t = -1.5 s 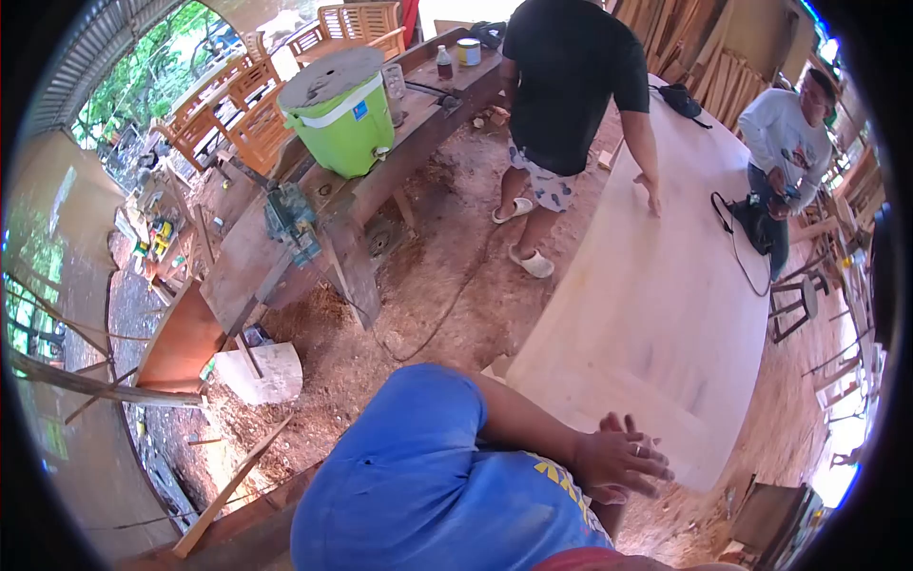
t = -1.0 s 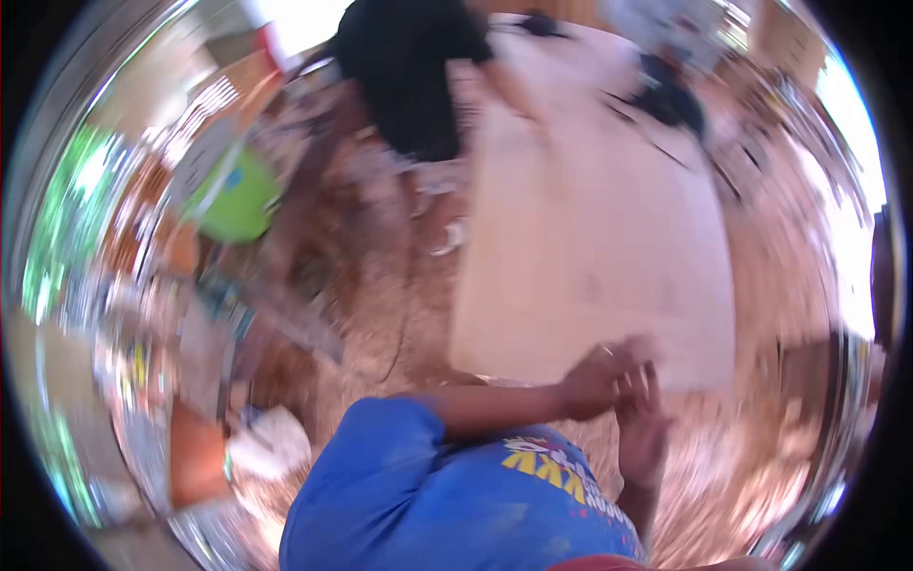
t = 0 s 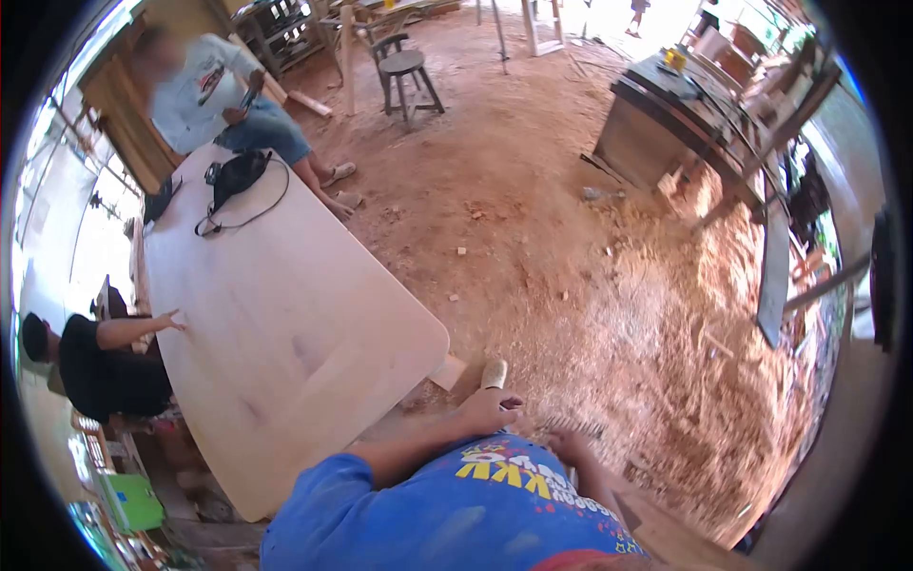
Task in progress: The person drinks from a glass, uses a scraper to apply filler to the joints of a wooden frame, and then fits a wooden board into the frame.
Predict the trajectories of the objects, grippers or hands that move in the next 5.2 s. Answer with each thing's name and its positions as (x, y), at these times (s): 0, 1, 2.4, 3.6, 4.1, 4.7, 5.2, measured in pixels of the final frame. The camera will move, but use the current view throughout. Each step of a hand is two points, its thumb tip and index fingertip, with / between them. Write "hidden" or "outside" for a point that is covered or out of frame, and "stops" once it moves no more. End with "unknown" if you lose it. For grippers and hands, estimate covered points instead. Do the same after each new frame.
left hand: (520, 415)/(518, 400) (275, 303)/(247, 330) (166, 143)/(136, 177) (133, 131)/(108, 158) (178, 76)/(148, 90) (252, 55)/(252, 61) (359, 80)/(359, 89)
right hand: (548, 438)/(549, 435) (559, 179)/(559, 184) (469, 85)/(470, 89) (425, 93)/(428, 93) (456, 76)/(459, 77) (469, 80)/(470, 81) (441, 80)/(442, 84)

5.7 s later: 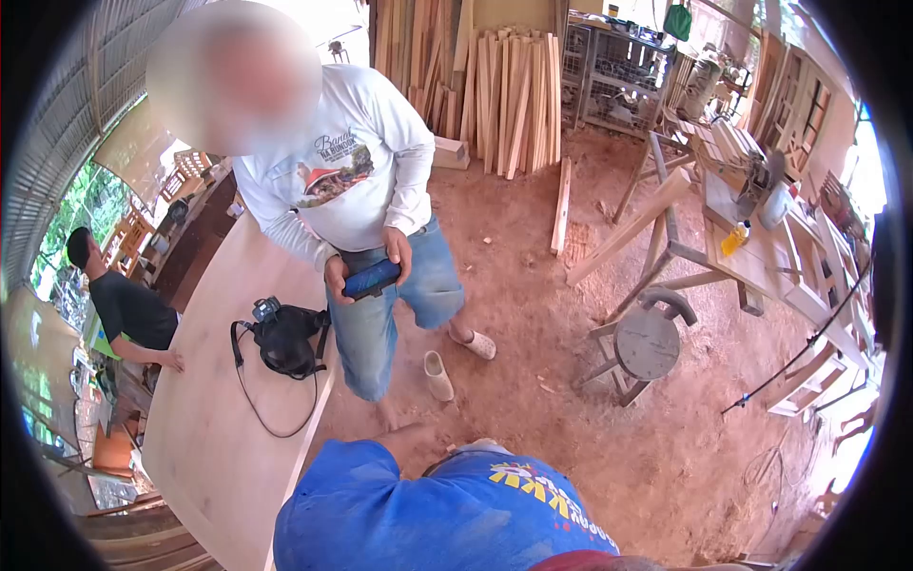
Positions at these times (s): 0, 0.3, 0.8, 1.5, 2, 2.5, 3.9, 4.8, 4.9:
left hand: (435, 453)/(429, 446) (498, 429)/(496, 423) (580, 520)/(580, 512) (615, 472)/(606, 465) (687, 426)/(681, 422) (709, 463)/(703, 456) (822, 402)/(818, 400) (869, 320)/(869, 316) (869, 317)/(868, 313)
right hand: (571, 485)/(567, 490) (593, 510)/(591, 518) (633, 562)/(628, 570) (671, 542)/(663, 544) (642, 557)/(634, 559) (720, 535)/(714, 537) (842, 425)/(840, 428) unknown

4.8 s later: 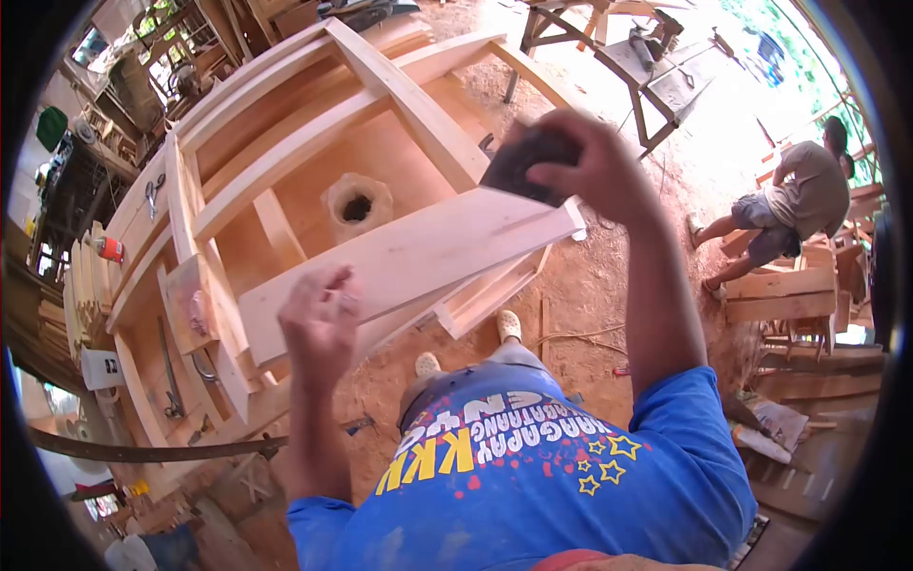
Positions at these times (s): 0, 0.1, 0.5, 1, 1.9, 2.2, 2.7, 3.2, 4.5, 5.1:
flat metal scraper: (525, 164) (594, 134) (590, 175) (547, 180) (570, 237) (578, 250) (545, 191) (552, 211) (591, 225) (558, 182)
thick tapered wooden board: (411, 260) (411, 260) (439, 250) (441, 252) stops
left hand: (351, 286)/(343, 268) (352, 261)/(340, 245) (378, 196)/(362, 214) (382, 195)/(362, 223) (368, 199)/(353, 232) (367, 200)/(353, 233) (367, 200)/(356, 232) (367, 199)/(354, 230) stops
right hand: (535, 177)/(535, 136) (613, 139)/(616, 118) (617, 165)/(607, 155) (587, 167)/(567, 159) (606, 223)/(589, 206) (613, 238)/(599, 221) (585, 188)/(573, 168) (588, 214)/(574, 192) (618, 212)/(605, 197) (581, 173)/(561, 162)

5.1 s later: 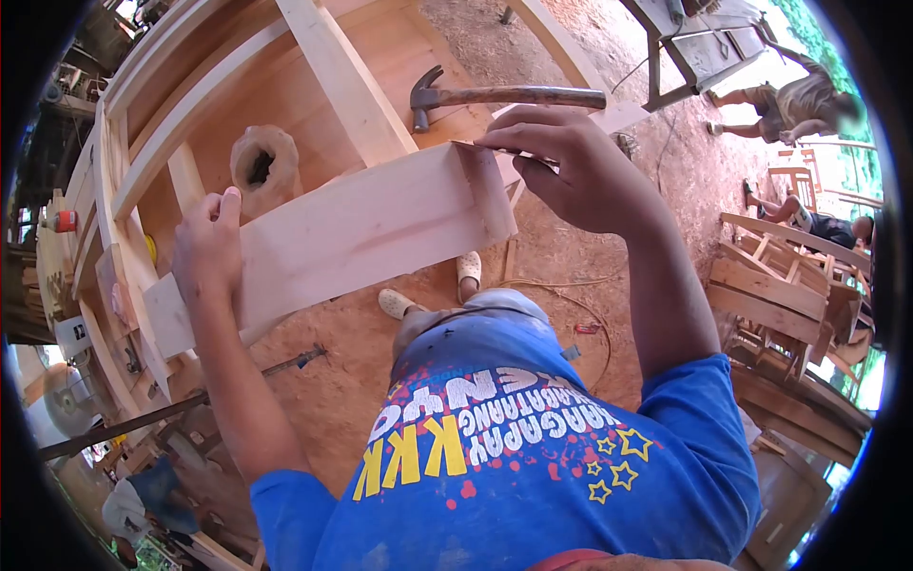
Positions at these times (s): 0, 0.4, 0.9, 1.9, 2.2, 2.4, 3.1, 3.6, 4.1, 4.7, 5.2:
flat metal scraper: (502, 151) (488, 206) (533, 188) (589, 236) (599, 231) (609, 207) (664, 121) (671, 122) (106, 226) (106, 342) (111, 343)
thick tapered wooden board: (337, 240) (338, 239) (336, 237) (320, 238) (309, 238) (279, 177) (294, 206) (318, 194) (313, 188) stops
left hand: (231, 188)/(223, 215) (230, 189)/(226, 214) (229, 190)/(225, 220) (286, 245)/(258, 238) (289, 293)/(233, 249) (218, 294)/(148, 241) (242, 313)/(249, 271) (260, 270)/(292, 253) (119, 386)/(126, 380) (114, 330)/(119, 327) (114, 335)/(122, 333)
right hand: (522, 160)/(484, 141) (523, 219)/(483, 199) (561, 202)/(535, 187) (595, 251)/(575, 228) (609, 242)/(599, 212) (620, 210)/(607, 190) (673, 121)/(662, 102) (684, 120)/(678, 95) (124, 213)/(89, 235) (104, 327)/(106, 343) (108, 336)/(116, 344)

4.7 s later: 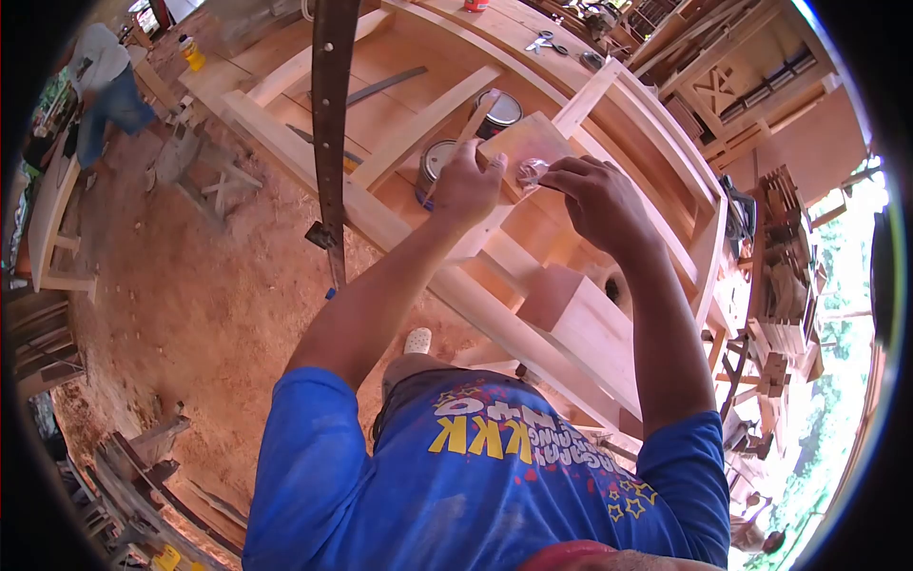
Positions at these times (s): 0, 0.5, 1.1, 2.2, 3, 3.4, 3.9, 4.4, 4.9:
flat metal scraper: (539, 177) (537, 185) (739, 303) (712, 430) (693, 443) (686, 457) (713, 438) (700, 442) (710, 450)
thick tapered wooden board: (592, 335) (592, 335) (592, 335) (589, 350) (583, 350) (584, 351) (585, 348) (585, 357) (587, 356)
left hand: (502, 155)/(474, 142) (501, 157)/(474, 152) (493, 143)/(461, 132) (691, 363)/(665, 362) (686, 350)/(662, 350) stops
right hand: (571, 192)/(543, 180) (561, 196)/(535, 193) (755, 309)/(760, 279) (711, 437)/(714, 426) (691, 452)/(696, 443) (681, 469)/(690, 457) (712, 444)/(715, 433) (699, 452)/(700, 441) (707, 453)/(712, 443)

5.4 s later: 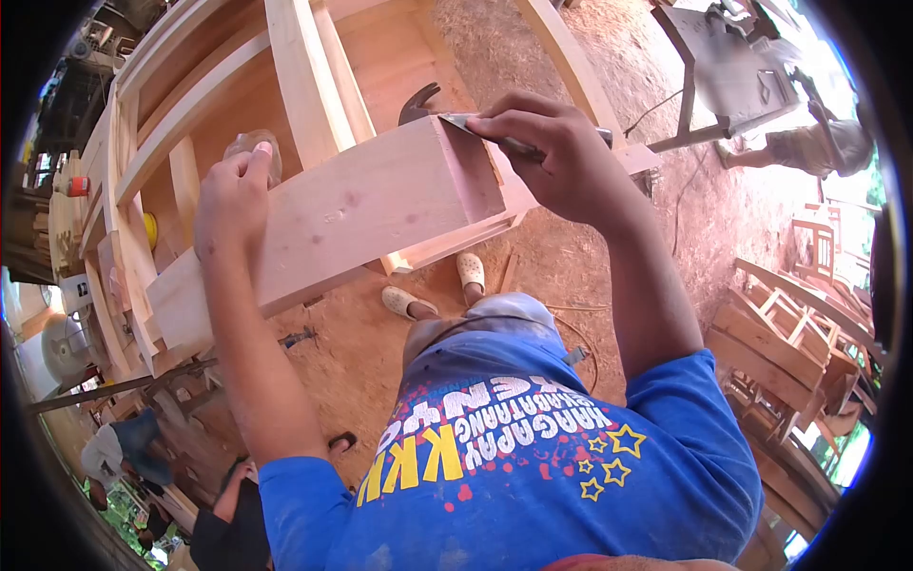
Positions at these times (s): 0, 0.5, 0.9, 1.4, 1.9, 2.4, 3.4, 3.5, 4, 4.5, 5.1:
flat metal scraper: (478, 130) (517, 193) (498, 87) (472, 93) (495, 104) (507, 196) (528, 229) (513, 234) (530, 154) (476, 159) (498, 156)
thick tapered wooden board: (335, 221) (333, 218) (330, 215) (330, 222) (330, 221) (332, 222) (317, 235) (306, 235) (316, 234) (300, 240) (296, 237)
right hand: (509, 148)/(476, 127) (551, 202)/(516, 187) (523, 89)/(489, 74) (495, 88)/(453, 92) (518, 104)/(483, 96) (546, 205)/(504, 190) (538, 228)/(526, 203) (515, 229)/(506, 198) (527, 141)/(520, 112) (440, 116)/(441, 100) (494, 129)/(480, 108)

